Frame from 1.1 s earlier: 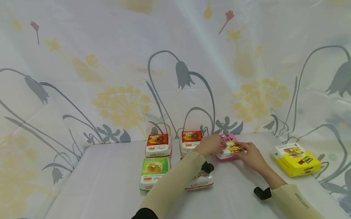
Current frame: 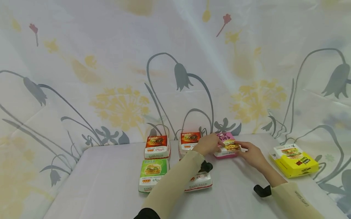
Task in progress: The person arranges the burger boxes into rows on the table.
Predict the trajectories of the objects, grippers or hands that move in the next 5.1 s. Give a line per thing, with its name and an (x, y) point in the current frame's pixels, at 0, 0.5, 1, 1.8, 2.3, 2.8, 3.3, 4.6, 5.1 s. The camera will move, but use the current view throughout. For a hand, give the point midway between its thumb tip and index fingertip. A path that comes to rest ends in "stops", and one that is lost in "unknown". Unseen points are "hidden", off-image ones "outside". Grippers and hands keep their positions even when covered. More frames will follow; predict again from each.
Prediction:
yellow and white burger box: (294, 161) (294, 161) (294, 161) (292, 161) (290, 162) (278, 164) (264, 168) (243, 172) (241, 173)
right hand: (235, 146) (250, 143) (282, 142) (298, 150) (296, 152) (284, 155) (269, 159) (248, 162) (246, 163)

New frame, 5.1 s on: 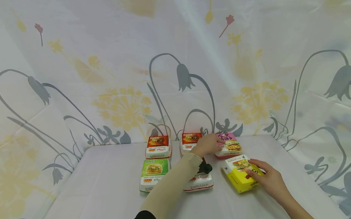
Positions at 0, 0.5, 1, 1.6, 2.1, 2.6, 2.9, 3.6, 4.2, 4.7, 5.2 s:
left hand: (225, 145) (229, 146) (234, 157) (235, 172) (233, 171) (234, 175) (234, 175) (232, 174) (232, 172) (231, 170) (229, 169)
right hand: (247, 164) (246, 164) (245, 164) (243, 164) (246, 166) (245, 165) (246, 159) (238, 160) (241, 164) stops

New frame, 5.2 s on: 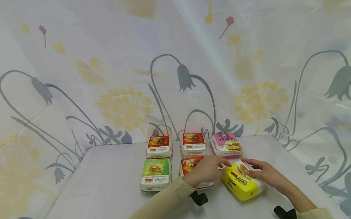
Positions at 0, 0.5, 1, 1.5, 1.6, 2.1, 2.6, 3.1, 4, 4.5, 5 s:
yellow and white burger box: (243, 180) (244, 180) (244, 179) (244, 178) (244, 178) (244, 178) (244, 178) (244, 179) (242, 177) (241, 174) (240, 174)
left hand: (229, 169) (234, 181) (234, 181) (234, 177) (233, 176) (236, 177) (233, 173) (231, 171) (231, 171) (231, 174) (234, 175)
right hand: (244, 165) (245, 165) (246, 165) (247, 164) (247, 165) (250, 165) (248, 168) (248, 175) (245, 176) (243, 173) (243, 172)

